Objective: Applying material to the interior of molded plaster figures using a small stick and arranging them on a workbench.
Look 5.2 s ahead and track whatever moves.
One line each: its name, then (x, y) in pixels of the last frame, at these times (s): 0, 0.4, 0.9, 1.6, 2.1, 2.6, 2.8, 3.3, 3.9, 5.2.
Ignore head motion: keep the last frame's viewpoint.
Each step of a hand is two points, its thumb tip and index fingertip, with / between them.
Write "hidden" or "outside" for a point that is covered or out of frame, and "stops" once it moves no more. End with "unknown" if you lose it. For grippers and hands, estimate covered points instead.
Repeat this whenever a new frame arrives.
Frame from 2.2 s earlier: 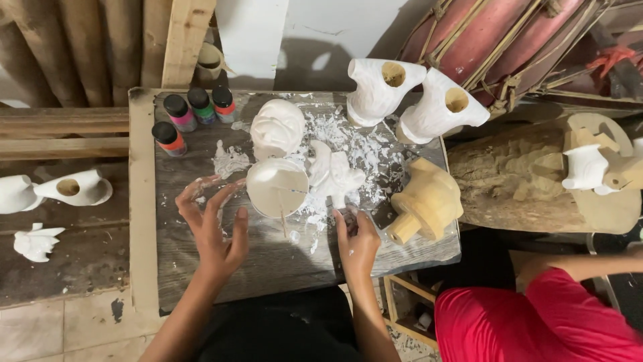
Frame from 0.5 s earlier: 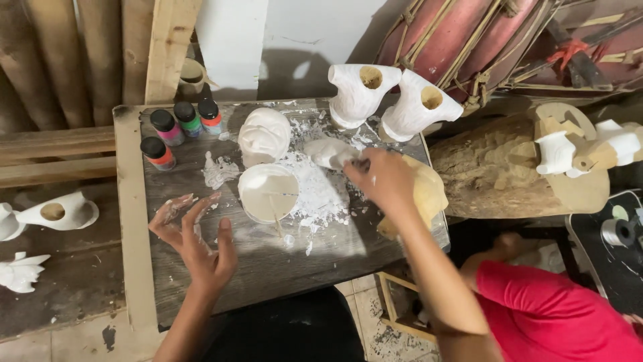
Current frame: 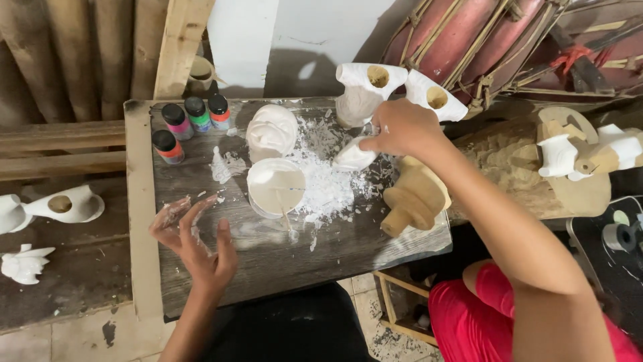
small white plaster-coated figure: (355, 155) (367, 157) (343, 152) (348, 168) (342, 164) stops
white-coated applicator stick: hidden hidden hidden hidden hidden hidden hidden hidden (290, 178) (304, 182)
thin wooden stick: (285, 215) (285, 215) (285, 215) (285, 215) (285, 215) (285, 215) (288, 216) (284, 207) (276, 183) (246, 187)
left hand: (224, 219)/(210, 203) (229, 220)/(215, 208) (234, 228)/(217, 218) (247, 233)/(227, 226) (267, 226)/(247, 215) (290, 227)/(275, 208) (295, 225)/(289, 213) (280, 212)/(282, 213) (261, 183)/(263, 183) (250, 191)/(238, 176)
right hand: (363, 147)/(380, 137) (385, 163)/(392, 147) (342, 170)/(342, 171) (339, 194)/(336, 201) (349, 202)/(349, 188) (364, 194)/(355, 184) (358, 192)/(351, 179) (333, 214)/(332, 193) (302, 188)/(302, 178) (344, 171)/(335, 169)

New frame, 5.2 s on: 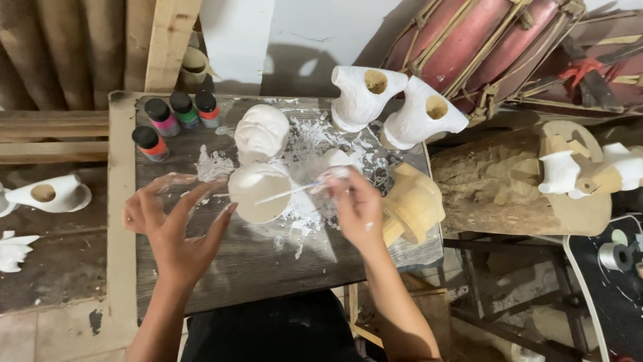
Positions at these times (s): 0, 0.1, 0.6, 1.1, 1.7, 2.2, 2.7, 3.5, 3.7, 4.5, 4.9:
white-coated applicator stick: (289, 192) (312, 185) (362, 165) (362, 164) (344, 156) (343, 154) (356, 157) (366, 165) (366, 171) (345, 187) (346, 189)
left hand: (231, 200)/(218, 184) (229, 204)/(210, 183) (251, 224)/(201, 215) (268, 233)/(227, 241) (330, 243)/(327, 228) (331, 227)/(315, 202) (341, 230)/(310, 204) (344, 229)/(314, 201) (346, 229)/(316, 200) (345, 231)/(305, 204) (346, 233)/(304, 205)
right hand: (333, 183)/(323, 181) (360, 173)/(350, 174) (397, 162)/(390, 167) (397, 158)/(389, 162) (372, 150)/(362, 141) (368, 145)/(362, 138) (372, 146)/(367, 145) (396, 152)/(389, 154) (390, 160)/(384, 160) (362, 180)/(365, 182) (362, 178)/(364, 179)

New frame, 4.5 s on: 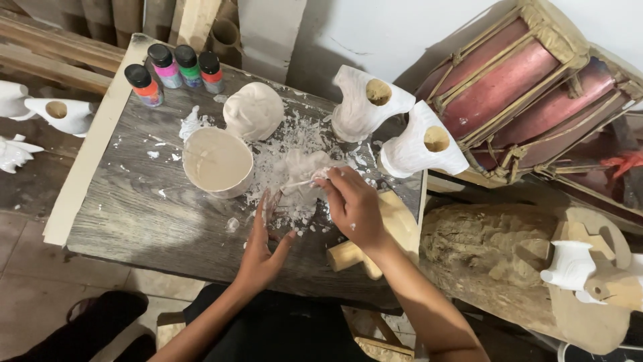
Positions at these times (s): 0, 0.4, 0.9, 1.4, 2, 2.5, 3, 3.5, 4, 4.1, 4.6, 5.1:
white-coated applicator stick: (299, 183) (300, 185) (305, 186) (333, 173) (343, 176) (342, 181) (337, 172) (203, 144) (214, 163) (222, 165) (342, 169) (337, 164)
left hand: (292, 233)/(262, 190) (292, 235)/(260, 191) (290, 235)/(257, 189) (288, 233)/(261, 186) (284, 234)/(264, 184) (282, 234)/(265, 181) (271, 239)/(276, 191) (270, 253)/(279, 231) (255, 251)/(268, 230) (252, 251)/(273, 228) (251, 244)/(274, 216) (264, 238)/(277, 202)
right hand: (319, 181)/(323, 185) (319, 179)/(323, 182) (323, 181)/(328, 183) (362, 172)/(357, 173) (375, 179)/(373, 190) (373, 190)/(372, 202) (373, 183)/(366, 181) (212, 153)/(207, 152) (229, 163)/(225, 163) (257, 160)/(247, 156) (388, 174)/(377, 184) (369, 169)/(366, 176)

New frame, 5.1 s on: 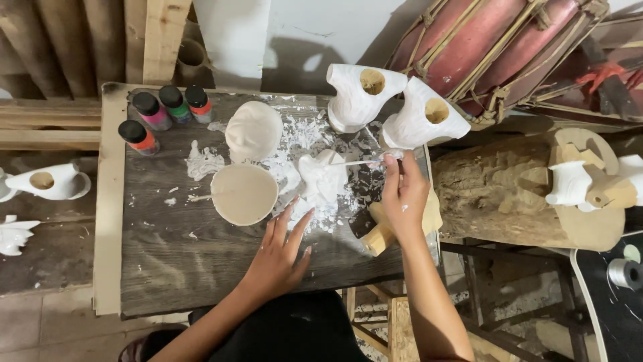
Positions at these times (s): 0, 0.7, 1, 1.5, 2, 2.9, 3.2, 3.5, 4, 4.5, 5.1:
white-coated applicator stick: (358, 163) (368, 160) (370, 163) (376, 158) (372, 165) (367, 161) (358, 167) (356, 165) (356, 162) (355, 165) (356, 170)
left hand: (308, 248)/(311, 212) (319, 241)/(310, 203) (320, 241)/(310, 202) (326, 240)/(313, 200) stops
right hand: (391, 160)/(388, 166) (401, 158)/(398, 162) (401, 159)/(401, 165) (408, 155)/(409, 159) (402, 163)/(401, 170) (391, 152)/(394, 166) (381, 155)/(381, 164) (381, 155)/(377, 162) (379, 152)/(372, 159) (372, 150)/(376, 158) (378, 156)/(380, 163)

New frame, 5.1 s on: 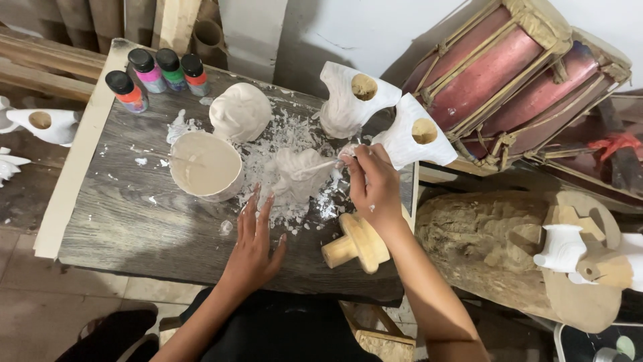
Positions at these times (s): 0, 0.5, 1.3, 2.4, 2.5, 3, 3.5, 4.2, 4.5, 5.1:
white-coated applicator stick: (320, 166) (327, 174) (343, 185) (352, 171) (351, 173) (352, 180) (347, 173) (318, 160) (316, 164) (309, 169)
left hand: (284, 236)/(273, 196) (287, 239)/(277, 198) (283, 239)/(277, 201) (282, 237)/(275, 196) (283, 236)/(275, 195) (283, 235)/(276, 196) (279, 237)/(273, 196) (276, 239)/(273, 195) (272, 236)/(274, 193) (265, 235)/(267, 192)
right hand: (345, 157)/(347, 165) (357, 167)/(360, 176) (363, 183)/(362, 190) (374, 170)/(374, 180) (373, 170)/(372, 180) (372, 177)/(372, 183) (370, 172)/(367, 181) (349, 159)/(347, 171) (350, 160)/(347, 171) (341, 167)/(338, 179)

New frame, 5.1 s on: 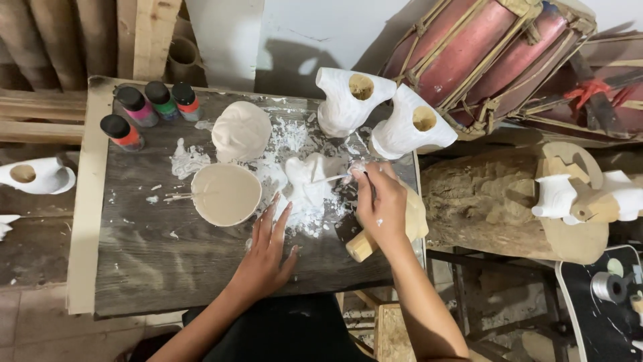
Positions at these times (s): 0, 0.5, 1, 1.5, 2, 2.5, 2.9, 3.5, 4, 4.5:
white-coated applicator stick: (329, 179) (332, 172) (346, 172) (352, 168) (356, 163) (355, 162) (344, 165) (340, 167) (327, 168) (324, 169)
right hand: (359, 172)/(358, 182) (364, 170)/(360, 179) (375, 178)/(374, 186) (382, 172)/(385, 188) (388, 166)/(389, 180) (386, 165)/(386, 173) (375, 165)/(375, 175) (370, 166)/(373, 181) (356, 164)/(358, 177) (349, 162)/(350, 177)

